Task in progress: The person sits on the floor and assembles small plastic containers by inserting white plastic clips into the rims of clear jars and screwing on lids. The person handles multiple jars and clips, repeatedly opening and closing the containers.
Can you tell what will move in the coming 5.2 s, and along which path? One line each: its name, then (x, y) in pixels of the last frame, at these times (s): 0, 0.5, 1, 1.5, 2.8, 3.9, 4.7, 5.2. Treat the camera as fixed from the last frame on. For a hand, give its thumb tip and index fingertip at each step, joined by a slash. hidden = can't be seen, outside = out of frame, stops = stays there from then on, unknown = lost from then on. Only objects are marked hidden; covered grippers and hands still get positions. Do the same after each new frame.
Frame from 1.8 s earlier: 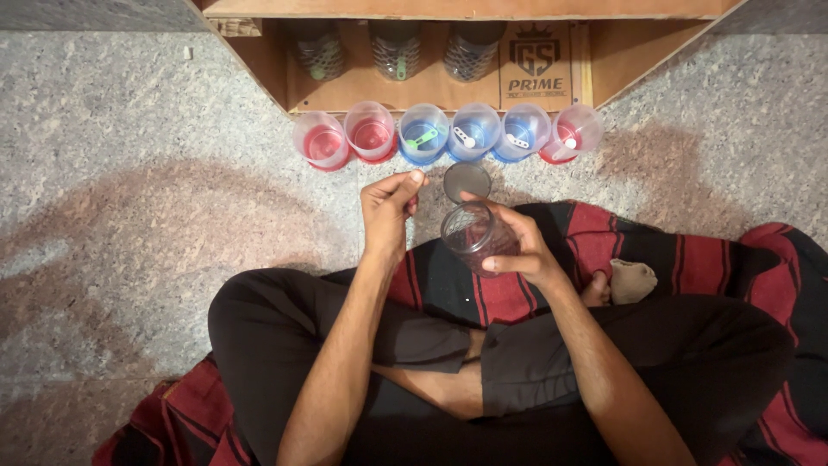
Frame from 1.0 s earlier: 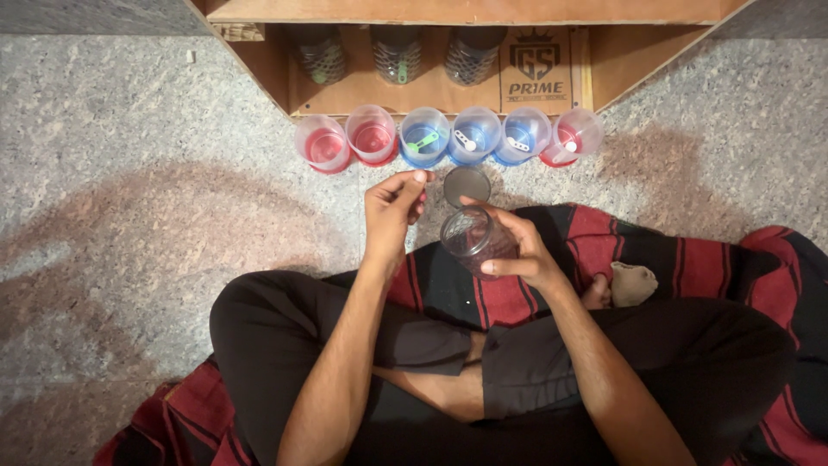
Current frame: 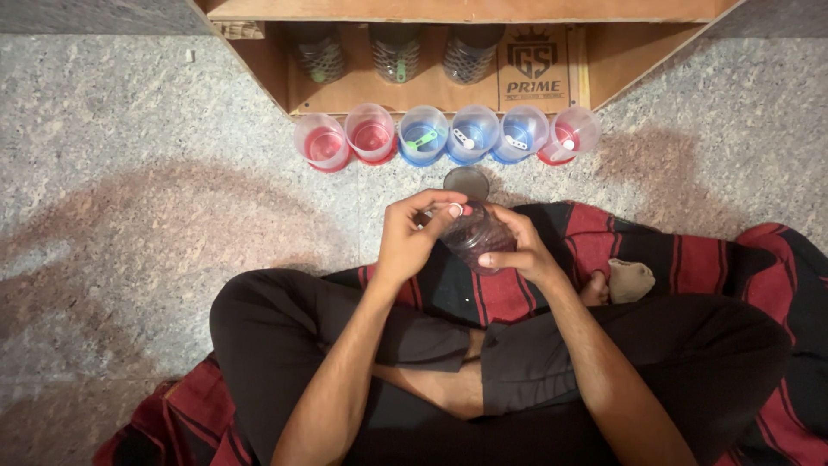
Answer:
clear smoky plastic jar: (477, 236) (475, 235) (476, 235) (474, 237) (473, 239) (500, 197) (520, 184) (520, 184)
small white plastic clip: (454, 210) (453, 205) (439, 199) (423, 195) (429, 192) (427, 192) (455, 203) (477, 224)
left hand: (458, 210)/(464, 198) (452, 207)/(455, 197) (439, 200)/(446, 191) (423, 194)/(439, 193) (426, 194)/(441, 190) (425, 194)/(437, 190) (454, 204)/(453, 196) (473, 222)/(478, 211)
right hand: (485, 262)/(471, 209) (482, 263)/(469, 210) (482, 262)/(470, 208) (483, 266)/(465, 204) (480, 267)/(464, 207) (487, 226)/(515, 183) (496, 221)/(510, 197) (487, 230)/(483, 217)

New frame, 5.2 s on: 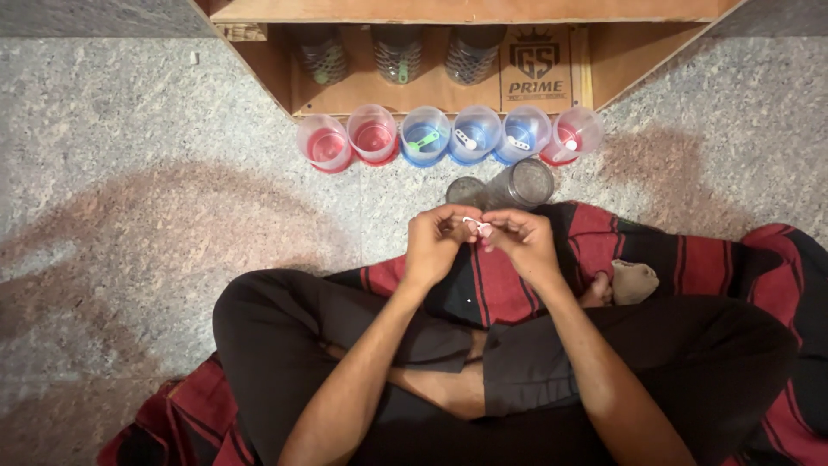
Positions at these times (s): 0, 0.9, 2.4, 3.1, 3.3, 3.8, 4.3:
right hand: (488, 231)/(483, 218) (478, 231)/(474, 245) (482, 238)/(475, 250) (479, 237)/(477, 254) (480, 240)/(479, 252) (483, 240)/(478, 249) (488, 236)/(479, 244)

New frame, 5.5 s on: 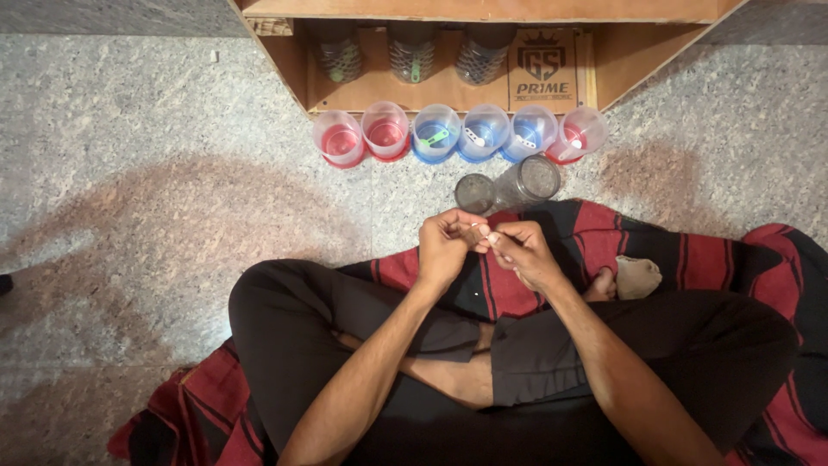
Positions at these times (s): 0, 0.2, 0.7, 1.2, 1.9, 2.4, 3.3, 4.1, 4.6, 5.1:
small white plastic clip: (486, 233) (487, 233) (486, 224) (492, 223) stops
right hand: (493, 236)/(493, 251) (494, 235)/(495, 252) (495, 225)/(494, 243) (500, 216)/(498, 232) (502, 216)/(502, 235) (502, 221)/(502, 234) (504, 221)/(505, 236) (507, 225)/(506, 236) (504, 230)/(500, 236) (502, 225)/(498, 235)

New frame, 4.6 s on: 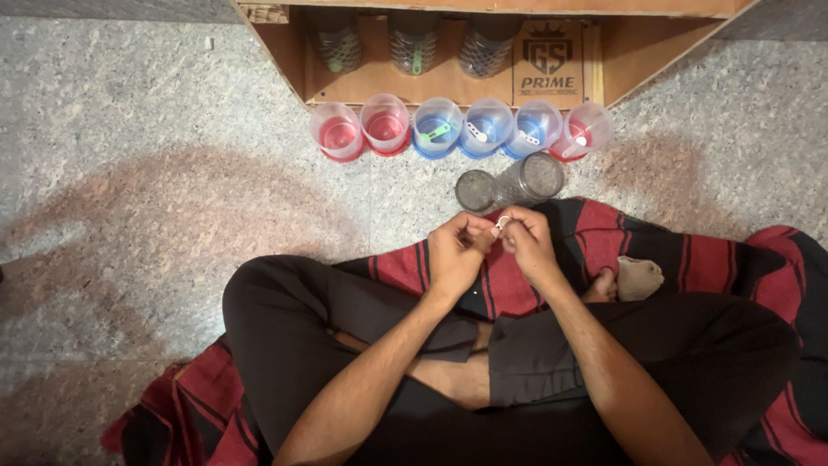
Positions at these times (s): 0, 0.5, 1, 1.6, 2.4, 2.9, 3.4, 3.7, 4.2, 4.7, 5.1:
small white plastic clip: (501, 223) (499, 223) (498, 219) (479, 204) (488, 217) (488, 218) (489, 217) (487, 214) (494, 221) (499, 221) (502, 221)
left hand: (494, 228)/(491, 228) (492, 226)/(489, 225) (490, 225)/(487, 224) (473, 211)/(477, 203) (484, 211)/(486, 214) (485, 212)/(483, 213) (482, 207)/(482, 234) (480, 212)/(477, 235) (490, 225)/(483, 232) stops
right hand: (505, 227)/(501, 234) (503, 222)/(499, 233) (501, 220)/(496, 230) (488, 227)/(485, 196) (490, 224)/(488, 225) (488, 226)/(489, 225) (493, 219)/(495, 213) (493, 223)/(497, 207) (499, 217)/(488, 225) (498, 218)/(495, 233) (501, 221)/(500, 236)

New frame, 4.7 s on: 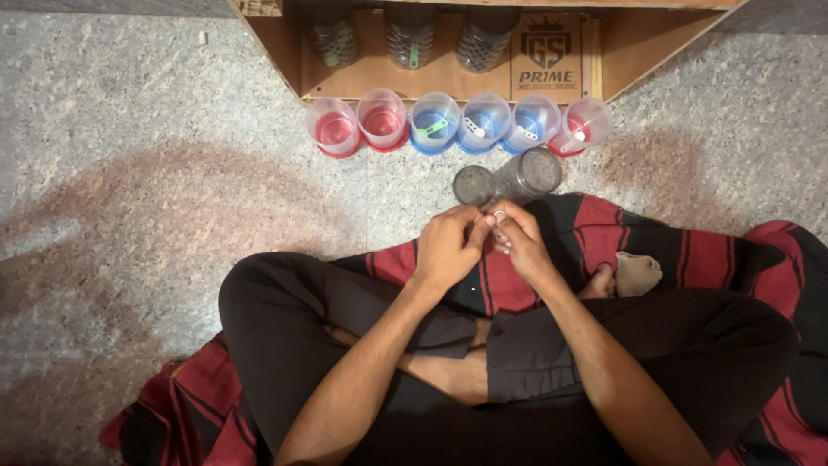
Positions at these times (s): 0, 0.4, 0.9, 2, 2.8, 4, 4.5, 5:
small white plastic clip: (498, 216) (501, 216) (501, 218) (503, 224) (497, 219) (492, 209) (479, 212) (479, 211)
left hand: (489, 219)/(483, 225) (493, 221)/(485, 228) (494, 223)/(487, 231) (497, 231)/(486, 238) (491, 222)/(486, 230) (485, 212)/(466, 199) (473, 205)/(473, 197) (474, 208)/(477, 202)
right hand: (498, 213)/(494, 228) (500, 216)/(499, 231) (501, 218)/(500, 232) (507, 225)/(503, 239) (497, 220)/(498, 231) (497, 210)/(484, 210) (485, 219)/(478, 222) (481, 223)/(477, 222)

